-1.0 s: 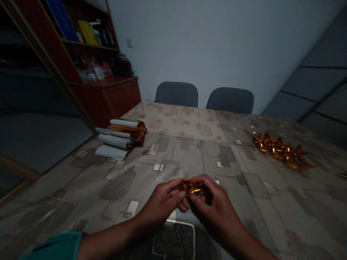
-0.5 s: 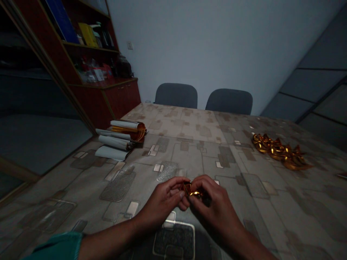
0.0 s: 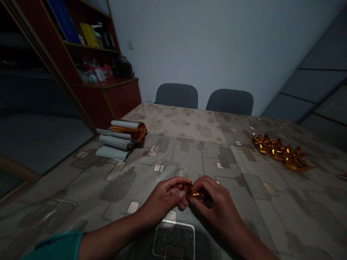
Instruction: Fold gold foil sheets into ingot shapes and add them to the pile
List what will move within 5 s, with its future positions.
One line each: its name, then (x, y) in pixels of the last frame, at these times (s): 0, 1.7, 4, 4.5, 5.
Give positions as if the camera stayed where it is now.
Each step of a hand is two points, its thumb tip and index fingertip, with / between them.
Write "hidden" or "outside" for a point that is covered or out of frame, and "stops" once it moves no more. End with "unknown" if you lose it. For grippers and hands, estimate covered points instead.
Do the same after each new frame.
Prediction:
folded gold foil ingot: (194, 191) (277, 168) hidden hidden hidden
gold foil sheet with white back: (114, 134) (114, 134) (114, 135) (113, 134) (103, 126)
left hand: (189, 191)/(191, 185) (186, 194)/(190, 188) (111, 133)/(109, 129) (109, 130)/(109, 133) (85, 114)/(82, 125)
right hand: (194, 197)/(192, 198) (274, 170)/(276, 168) (215, 171)/(212, 172) stops

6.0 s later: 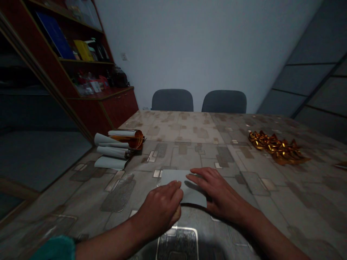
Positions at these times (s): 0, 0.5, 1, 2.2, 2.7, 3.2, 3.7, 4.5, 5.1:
gold foil sheet with white back: (183, 186) (190, 193) (193, 193) (195, 196) (197, 194) (198, 193) stops
left hand: (174, 201)/(182, 198) (176, 214)/(187, 202) (182, 205)/(188, 205) (191, 256)/(200, 205) (189, 249)/(200, 201) (191, 247)/(201, 199) (191, 250)/(200, 199) (190, 247)/(200, 201) (192, 251)/(200, 201)
right hand: (203, 197)/(187, 179) (212, 202)/(196, 202) (211, 199)/(208, 207) (213, 193)/(213, 198) (214, 188)/(215, 194) (213, 184)/(215, 192) (213, 185)/(215, 191) (216, 181)/(216, 180) (218, 224)/(202, 205)

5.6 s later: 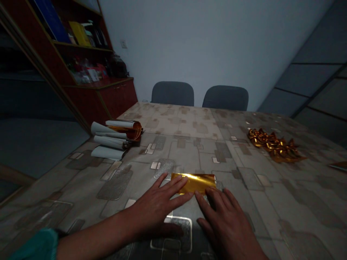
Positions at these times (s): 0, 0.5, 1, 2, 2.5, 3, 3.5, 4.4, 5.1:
left hand: (177, 237)/(193, 195) (159, 224)/(177, 194) (178, 202)/(177, 198) (179, 218)/(187, 195) (169, 201)/(174, 196) (182, 195)/(184, 190) (183, 189)/(185, 187) (184, 195)/(185, 195) (184, 196)/(185, 197)
right hand: (200, 212)/(196, 195) (212, 216)/(204, 198) (204, 197)/(202, 199) (196, 196)/(193, 195) (202, 191)/(195, 192) (203, 191)/(202, 190) (192, 190)/(193, 190) (205, 198)/(202, 193) (194, 200)/(193, 204)

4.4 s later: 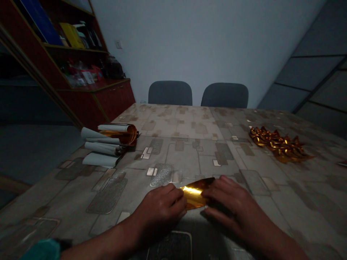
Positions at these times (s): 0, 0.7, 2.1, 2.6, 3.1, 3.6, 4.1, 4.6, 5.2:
gold foil sheet with white back: (194, 194) (197, 188) (197, 199) (198, 193) (197, 191) (199, 187) stops
left hand: (184, 204)/(185, 203) (183, 206)/(185, 205) (183, 214)/(183, 214) (178, 205)/(182, 212) (179, 210)/(182, 200) (178, 192)/(177, 194) (178, 191)/(179, 189) (179, 188)/(179, 188) (180, 186)/(177, 186)
right hand: (206, 207)/(203, 201) (194, 209)/(194, 213) (223, 198)/(216, 197) (192, 210)/(192, 210) (189, 206)/(192, 209) (194, 195)/(194, 204) (198, 192)/(200, 201) stops

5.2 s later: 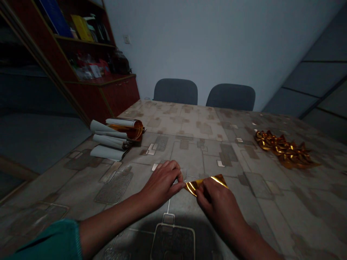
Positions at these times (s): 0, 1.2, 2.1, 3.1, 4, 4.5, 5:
gold foil sheet with white back: (203, 184) (206, 182) (204, 185) (202, 185) (200, 187) (200, 189) (200, 191)
left hand: (184, 184)/(181, 184) (192, 203)/(199, 197) (184, 197)/(197, 193) (177, 212)/(196, 203) (192, 233)/(205, 202) (185, 211)/(195, 196) (185, 200)/(193, 192)
right hand: (201, 190)/(203, 198) (198, 190)/(195, 186) (202, 195)/(196, 178) (199, 195)/(195, 192) (207, 194)/(197, 190) (214, 185)/(206, 182) (209, 191)/(205, 187)

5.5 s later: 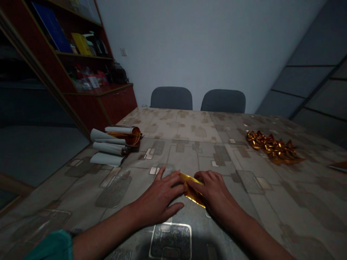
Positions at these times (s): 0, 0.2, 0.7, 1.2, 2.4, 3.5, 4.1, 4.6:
gold foil sheet with white back: (194, 190) (195, 190) (193, 190) (194, 196) (202, 224) (183, 214) (181, 208) (180, 203)
left hand: (181, 204)/(190, 194) (182, 204)/(190, 193) (185, 183)/(186, 173) (181, 189)/(182, 184) (197, 204)/(193, 211) (187, 193)/(184, 188) (176, 209)/(183, 212) (167, 226)/(169, 232)
right hand: (198, 190)/(187, 183) (198, 190)/(188, 182) (200, 185)/(191, 177) (202, 192)/(197, 186) (191, 194)/(194, 198) (189, 211)/(186, 215) (188, 219)/(186, 218) (185, 212)/(187, 215)

